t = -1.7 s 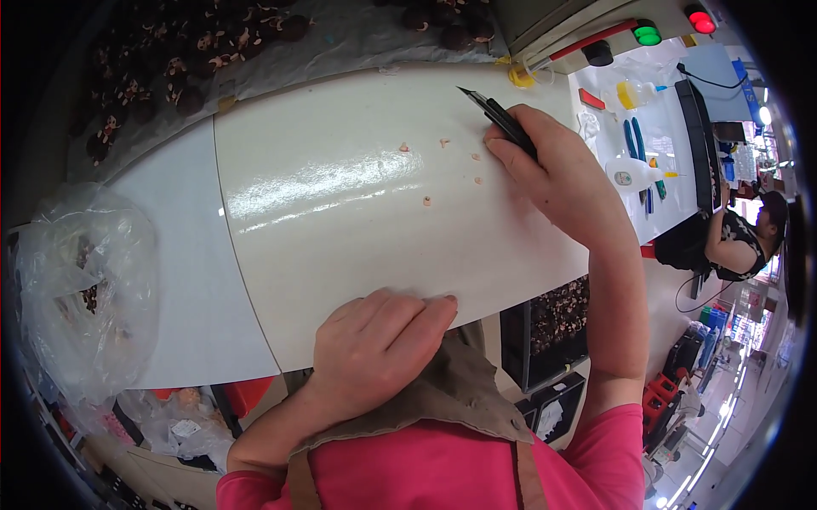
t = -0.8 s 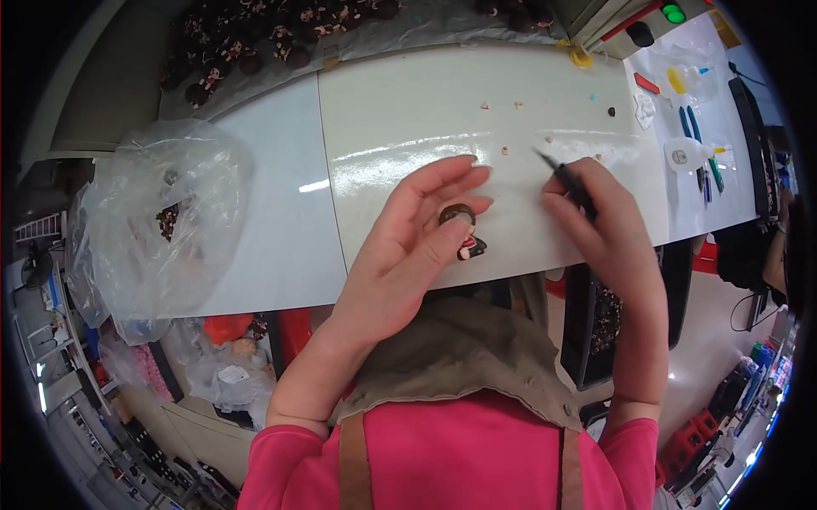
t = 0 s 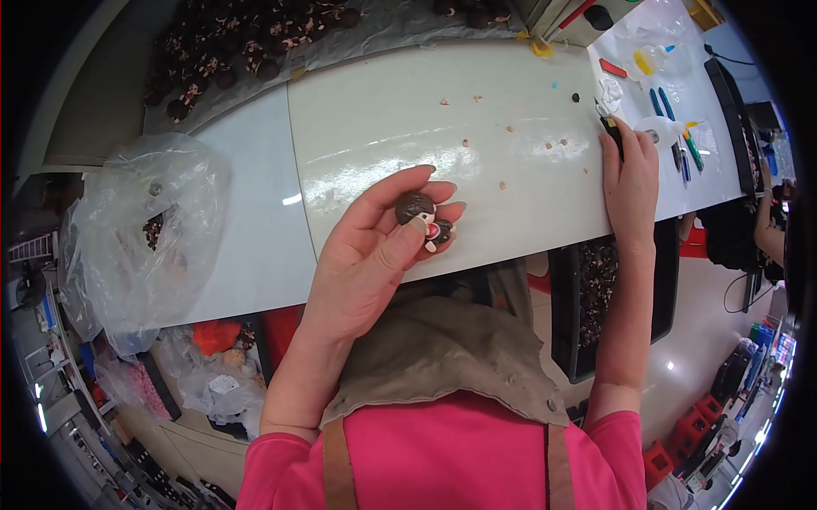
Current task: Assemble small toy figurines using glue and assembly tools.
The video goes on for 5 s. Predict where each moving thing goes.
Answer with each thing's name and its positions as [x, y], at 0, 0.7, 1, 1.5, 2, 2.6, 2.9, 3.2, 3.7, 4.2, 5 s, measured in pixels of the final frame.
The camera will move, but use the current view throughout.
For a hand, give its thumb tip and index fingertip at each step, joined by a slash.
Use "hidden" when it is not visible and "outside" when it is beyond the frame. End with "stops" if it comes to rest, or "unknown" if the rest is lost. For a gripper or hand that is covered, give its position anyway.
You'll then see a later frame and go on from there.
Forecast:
black utility knife: [611, 129] [526, 180] [524, 173] [533, 158] [545, 157] [570, 213] [559, 205] [548, 198] [546, 195] [543, 192] [570, 226]
small brown toy figurine: [423, 222] [443, 222] [441, 220] [428, 214] hidden hidden hidden hidden hidden hidden hidden
tiny peach figurine part: [502, 186] [502, 186] [502, 186] [502, 186] [502, 186] [522, 188] stops
left hand: [415, 222]/[422, 168] [439, 212]/[454, 177] [435, 207]/[453, 178] [448, 220]/[459, 191] [519, 201]/[518, 191] [526, 183]/[534, 175] [523, 183]/[531, 174] [527, 185]/[535, 175] stops
right hand: [609, 137]/[616, 119] [526, 190]/[531, 173] [527, 185]/[531, 172] [537, 176]/[544, 170] [553, 170]/[563, 163] [588, 234]/[585, 194] [587, 237]/[580, 195] [587, 241]/[578, 199] [587, 247]/[578, 198] stops

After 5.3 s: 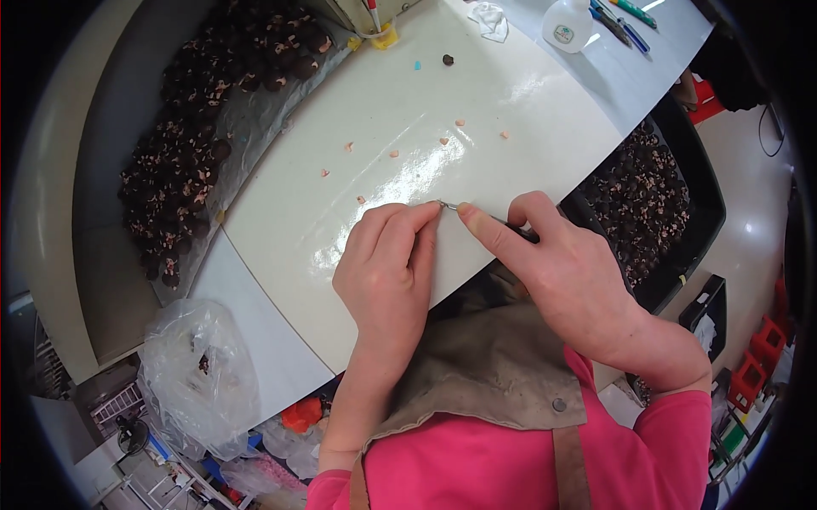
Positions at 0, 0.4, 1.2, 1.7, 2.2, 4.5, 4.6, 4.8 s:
black utility knife: [511, 229] [522, 231] [521, 123] stops
small brown toy figurine: hidden hidden [267, 318] [317, 341] [321, 344] [320, 339] [323, 335] [326, 328]
white glue bottle with yellow nozzle: [568, 25] [568, 25] [568, 25] [594, 26] [482, 350] [459, 189] [475, 143] [469, 27]
tiny peach figurine part: [442, 204] [443, 203] [409, 223] stops
left hand: [424, 219]/[427, 210] [427, 220]/[427, 212] [252, 304]/[250, 267] [304, 348]/[306, 300] [297, 350]/[315, 300] [306, 343]/[312, 292] [305, 343]/[313, 292] [302, 337]/[315, 284]
right hand: [528, 258]/[476, 213] [537, 264]/[485, 216] [561, 77]/[577, 50] [563, 39]/[567, 30] [439, 416]/[446, 338] [454, 258]/[468, 200] [463, 201]/[468, 152] [450, 57]/[466, 19]

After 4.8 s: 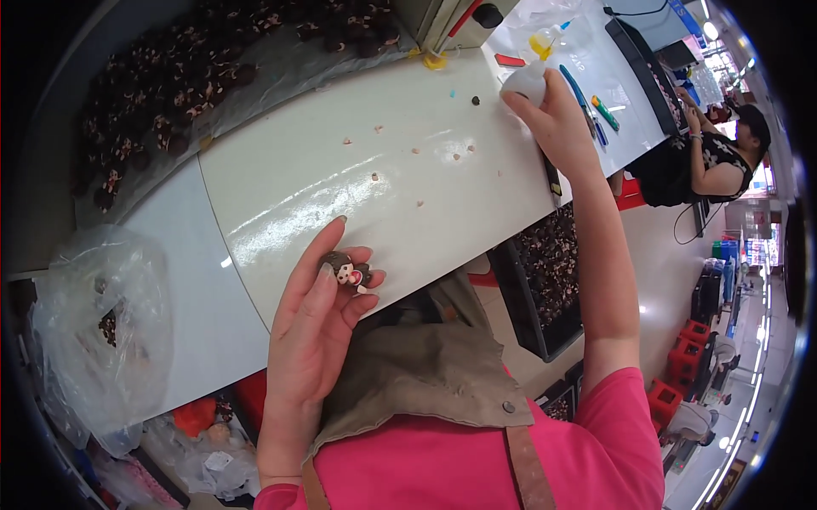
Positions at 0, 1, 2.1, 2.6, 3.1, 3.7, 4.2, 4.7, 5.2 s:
black utility knife: [551, 176] [551, 176] [551, 176] [551, 176] [551, 176] [551, 176] [551, 176] [551, 176] [541, 150]
small brown toy figurine: [346, 272] [342, 264] [352, 264] [350, 265] [351, 270] [350, 273] [352, 273] [360, 270] [374, 260]
tiny peach figurine part: [420, 203] hidden [421, 265] [407, 275] [401, 280] [395, 280] [384, 285] stops
left hand: [322, 274]/[337, 226] [313, 254]/[332, 218] [331, 260]/[345, 215] [338, 269]/[347, 219] [344, 279]/[354, 226] [347, 280]/[355, 225] [339, 274]/[356, 227] [339, 271]/[352, 218] [401, 279]/[362, 206]
right hand: [509, 98]/[522, 80] [428, 217]/[427, 208] [419, 270]/[425, 257] [395, 278]/[400, 266] [386, 279]/[392, 275] [384, 283]/[377, 274] [382, 294]/[375, 284] [438, 247]/[432, 231] [551, 162]/[555, 141]

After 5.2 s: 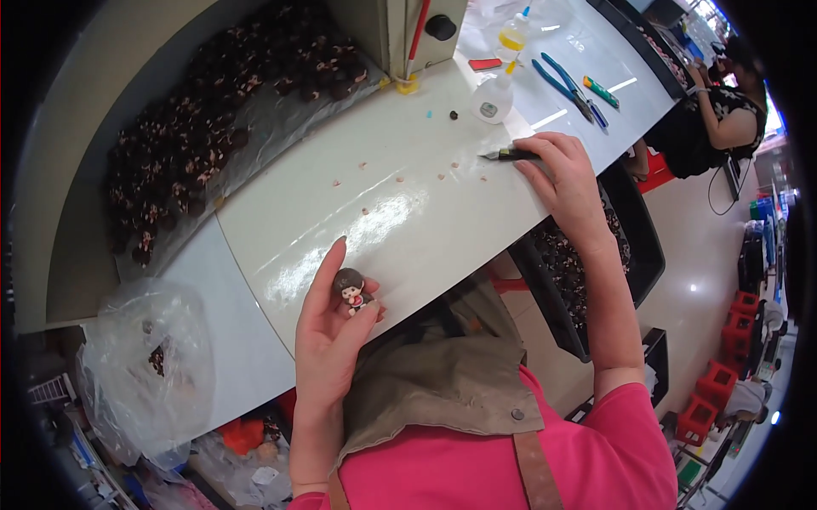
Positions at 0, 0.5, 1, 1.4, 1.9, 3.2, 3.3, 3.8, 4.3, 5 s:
black utility knife: [516, 154] [552, 106] [565, 111] stops
small brown toy figurine: [352, 292] [351, 291] [368, 311] [401, 324] [416, 330] [411, 325] [412, 326] [409, 325] [411, 323] [595, 253]
tiny peach figurine part: [368, 317] [377, 318] [387, 319] [419, 332] [433, 341] [427, 337] [428, 337] [424, 336] [426, 334] hidden
left hand: [375, 307]/[340, 246] [367, 302]/[338, 246] [348, 315]/[352, 269] [384, 331]/[386, 287] [404, 336]/[404, 293] [389, 327]/[399, 290] [388, 327]/[401, 289] [384, 327]/[398, 289] [384, 321]/[391, 281] [191, 176]/[181, 153]
right hand: [528, 164]/[529, 141] [562, 116]/[563, 108] [472, 278]/[469, 254] [427, 345]/[431, 324] [441, 340]/[438, 333] [436, 334]/[434, 326] [436, 332]/[434, 326] [440, 323]/[431, 321] [424, 355]/[422, 290] [582, 256]/[590, 246]

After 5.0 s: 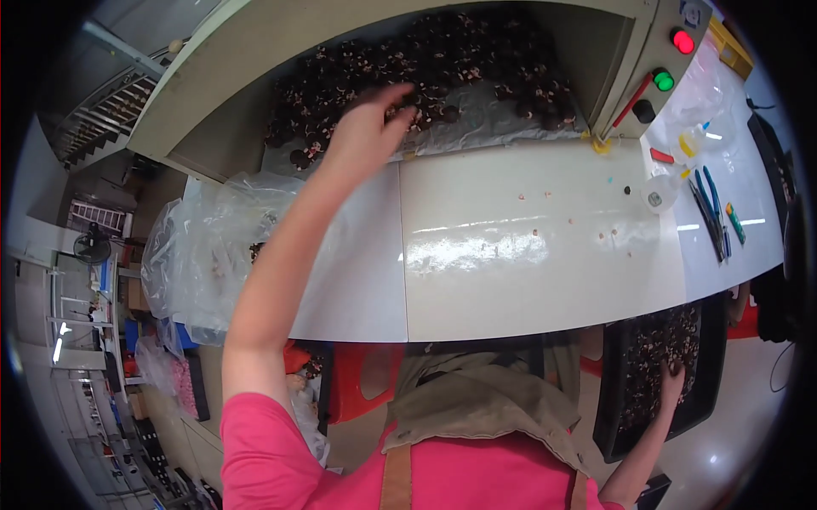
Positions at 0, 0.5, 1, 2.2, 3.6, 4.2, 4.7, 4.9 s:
small brown toy figurine: hidden hidden [380, 82] [523, 365] [531, 369] [528, 369] stops
left hand: [409, 115]/[404, 91] [398, 102]/[393, 91] [395, 95]/[395, 75] [513, 358]/[529, 337] [519, 354]/[535, 344] [516, 348]/[532, 348] [514, 343]/[533, 351] [513, 342]/[530, 352]
right hand: [663, 363]/[673, 358] [673, 354]/[684, 347] [575, 374]/[576, 350] [518, 388]/[542, 366] [538, 384]/[547, 369] [538, 382]/[544, 370] stops

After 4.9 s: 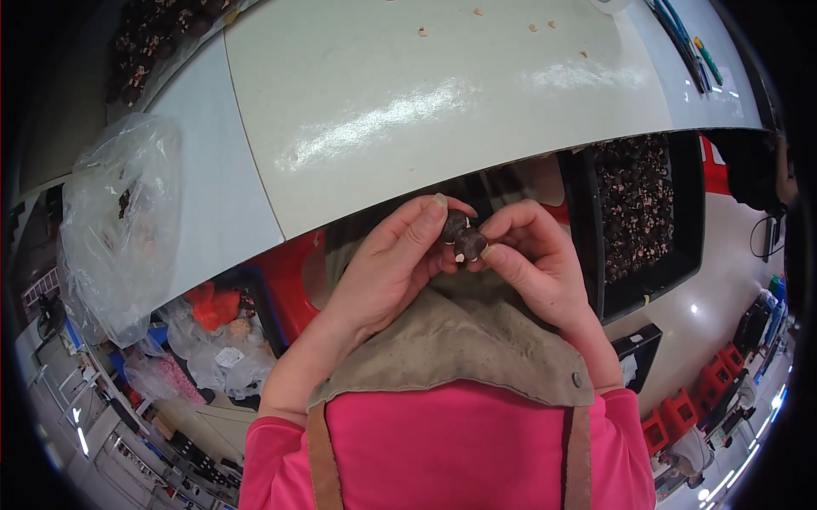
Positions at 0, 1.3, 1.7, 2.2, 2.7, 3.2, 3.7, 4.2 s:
white glue bottle with yellow nozzle: [609, 4] [609, 4] [609, 4] [609, 4] [609, 4] [609, 4] [609, 4] outside
small brown toy figurine: [463, 236] [466, 235] [472, 222] [469, 257] [473, 253] [470, 254] [474, 255] [441, 268]
left hand: [430, 199]/[466, 209] [441, 212]/[471, 212] [462, 232]/[471, 192] [455, 261]/[486, 232] [453, 246]/[483, 243] [442, 242]/[485, 240] [446, 240]/[478, 227] [438, 309]/[449, 213]
right hand: [488, 254]/[489, 234] [472, 267]/[489, 232] [473, 258]/[494, 224] [479, 267]/[498, 214] [467, 268]/[490, 235] [464, 264]/[489, 243] [492, 287]/[536, 230] outside

